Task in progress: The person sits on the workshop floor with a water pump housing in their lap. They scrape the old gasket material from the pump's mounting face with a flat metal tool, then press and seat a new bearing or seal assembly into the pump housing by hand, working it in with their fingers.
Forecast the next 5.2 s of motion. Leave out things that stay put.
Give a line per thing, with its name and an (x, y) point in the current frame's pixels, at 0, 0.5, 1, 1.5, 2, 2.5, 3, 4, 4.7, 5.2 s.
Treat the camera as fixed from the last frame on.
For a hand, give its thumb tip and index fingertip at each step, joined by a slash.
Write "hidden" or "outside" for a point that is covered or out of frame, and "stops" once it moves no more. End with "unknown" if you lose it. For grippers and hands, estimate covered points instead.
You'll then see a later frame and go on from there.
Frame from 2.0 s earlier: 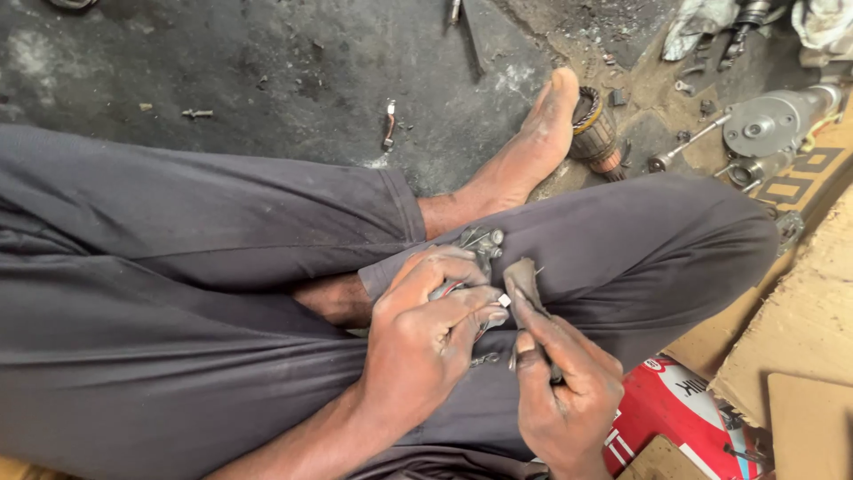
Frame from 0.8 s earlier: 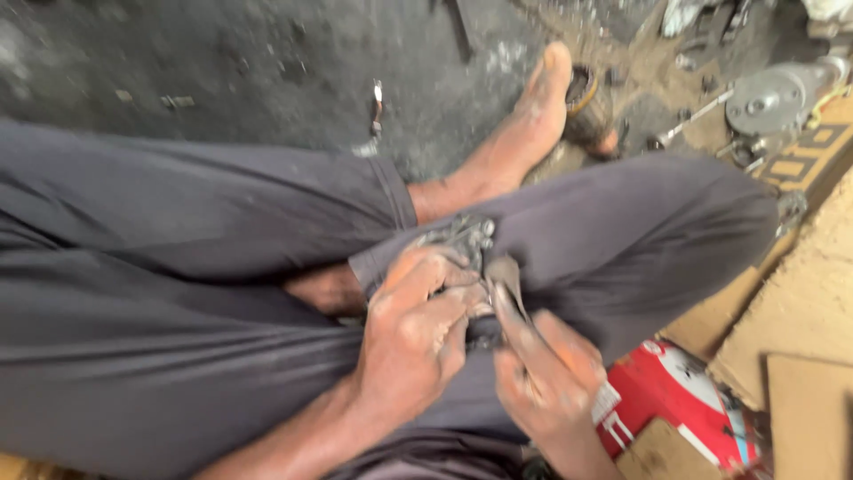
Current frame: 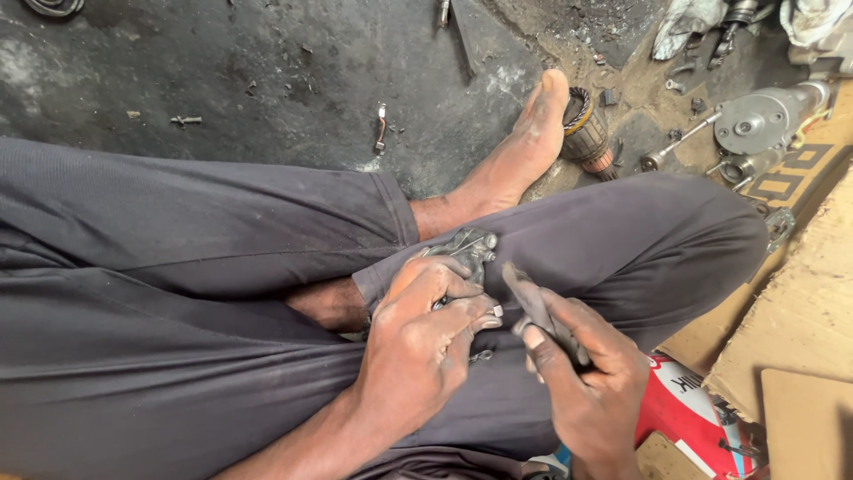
right hand: (526, 330)/(532, 286) (522, 334)/(512, 299) (531, 343)/(507, 307) (529, 345)/(510, 310) (524, 335)/(510, 306) (530, 343)/(508, 311) (532, 330)/(525, 306) (523, 345)/(507, 302) (524, 342)/(507, 297) (534, 343)/(528, 315)

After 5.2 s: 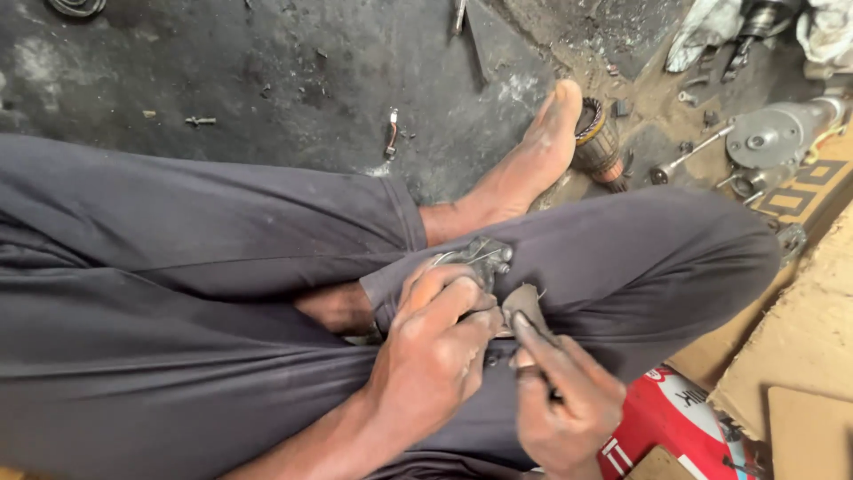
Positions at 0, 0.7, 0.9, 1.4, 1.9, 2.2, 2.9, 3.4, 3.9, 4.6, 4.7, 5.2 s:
flat grey scraping strip: (528, 311) (517, 309) (524, 319) (523, 318) (529, 313) (526, 315) (532, 305) (512, 302) (512, 300) (514, 308) (514, 307) (513, 299)
left hand: (484, 338)/(495, 322) (488, 344)/(496, 329) (481, 339)/(497, 329) (485, 342)/(494, 329) (481, 344)/(500, 330) (484, 335)/(497, 319) (479, 329)/(493, 309) (477, 331)/(481, 318) (474, 328)/(481, 319) stops
right hand: (538, 354)/(533, 326) (530, 357)/(517, 319) (528, 362)/(520, 329) (528, 359)/(518, 326) (533, 354)/(523, 320) (537, 358)/(527, 321) (528, 346)/(525, 311) (517, 350)/(510, 316) stops

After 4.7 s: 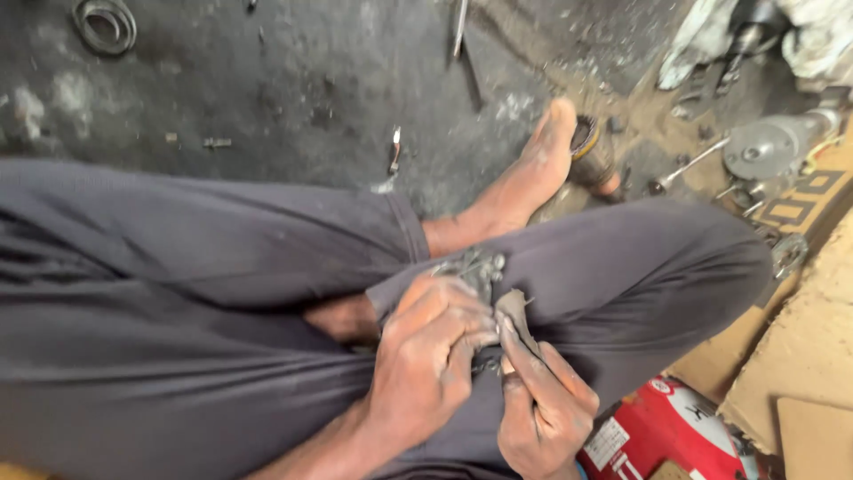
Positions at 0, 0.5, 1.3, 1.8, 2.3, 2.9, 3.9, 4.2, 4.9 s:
flat grey scraping strip: (516, 316) (514, 309) (510, 307) (513, 315) (514, 323) (504, 310) (513, 314) (514, 313) (484, 150)
left hand: (471, 337)/(483, 328) (472, 336)/(485, 328) (474, 335)/(483, 325) (475, 338)/(477, 333) (472, 332)/(478, 327) (474, 335)/(480, 330) (477, 328)/(486, 321) (477, 330)/(487, 322) (467, 327)/(471, 314)
right hand: (521, 362)/(511, 327) (520, 360)/(513, 325) (525, 353)/(511, 319) (528, 363)/(513, 329) (525, 370)/(513, 328) (525, 361)/(514, 323) (523, 357)/(512, 320) (525, 356)/(513, 322) (521, 183)/(512, 143)

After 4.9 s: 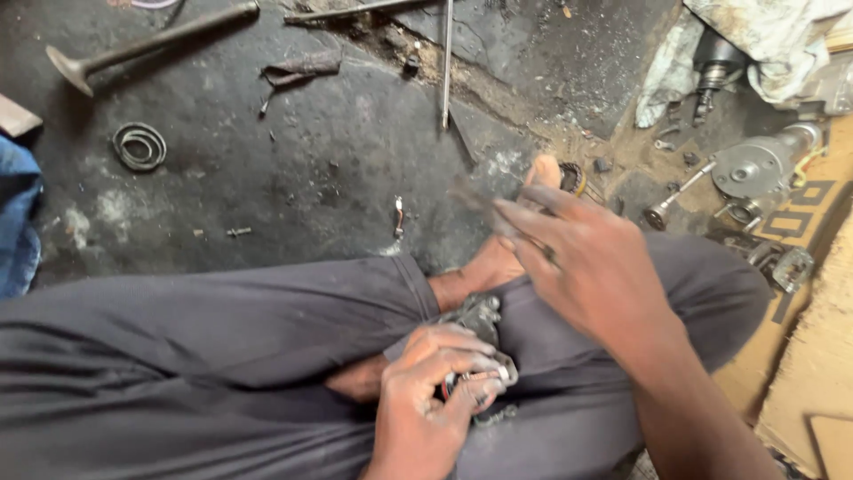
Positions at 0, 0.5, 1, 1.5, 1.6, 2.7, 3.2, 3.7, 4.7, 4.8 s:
grey metal pump housing: (475, 355) (476, 353) (458, 359) (466, 352) (468, 354) (474, 353) (476, 351) stops
flat grey scraping strip: (482, 205) (452, 224) stops
left hand: (483, 383)/(487, 369) (481, 379)/(483, 365) (450, 359)/(447, 347) (460, 376)/(461, 323) (460, 376)/(461, 319) (466, 387)/(472, 324) (466, 397)/(468, 321) (466, 384)/(468, 312) stops
right hand: (519, 239)/(507, 204) (549, 354)/(530, 313) (631, 328)/(631, 304) (521, 362)/(477, 324) (518, 358)/(480, 328) (497, 371)/(499, 358) (496, 367)/(501, 354) (502, 377)/(499, 338) (503, 359)/(504, 346) (504, 361)/(504, 348)

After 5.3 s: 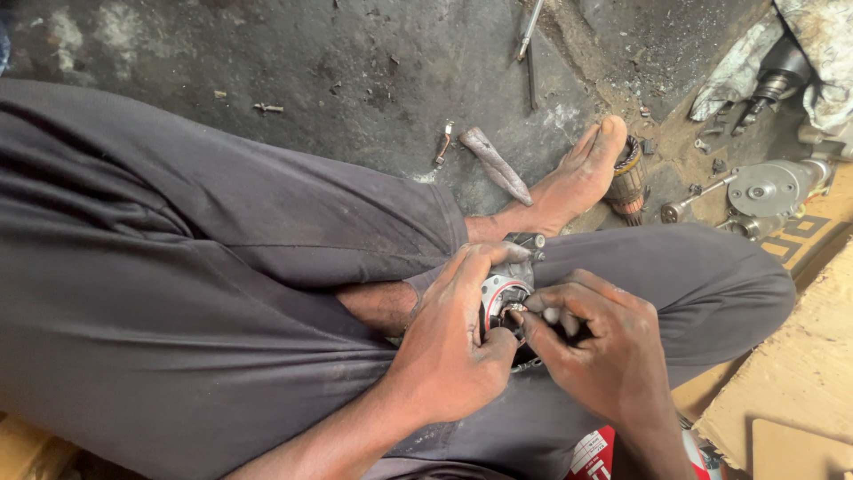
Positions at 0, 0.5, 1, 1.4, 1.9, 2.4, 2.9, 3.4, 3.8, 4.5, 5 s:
left hand: (496, 328)/(512, 255) (499, 327)/(508, 253) (498, 328)/(504, 249) (495, 325)/(502, 247) (501, 329)/(515, 261) (510, 318)/(522, 271) (507, 313)/(520, 269) (507, 316)/(522, 268) (498, 320)/(515, 261) (490, 321)/(512, 257) (496, 322)/(520, 258)

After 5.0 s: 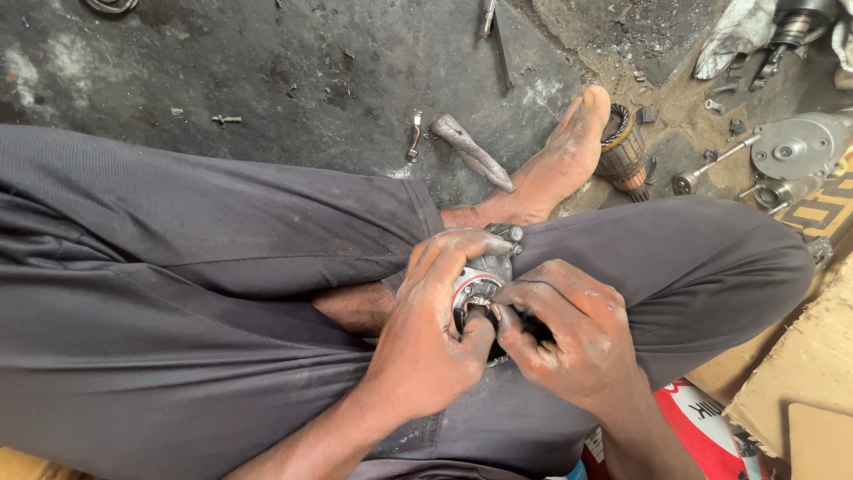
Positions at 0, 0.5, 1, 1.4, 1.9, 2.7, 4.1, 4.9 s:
grey metal pump housing: (482, 287) (483, 286) (477, 284) (472, 282) (475, 280) (431, 289) hidden hidden
left hand: (474, 316)/(493, 248) (473, 306)/(493, 249) (475, 305)/(489, 248) (465, 301)/(477, 242) (468, 280)/(479, 243) (351, 214)/(394, 206) (473, 7)/(486, 53) (435, 1)/(450, 42)
right hand: (504, 309)/(507, 297) (503, 305)/(507, 298) (498, 302)/(504, 292) (496, 302)/(501, 286) (502, 290)/(511, 274) (529, 350)/(539, 333) outside outside

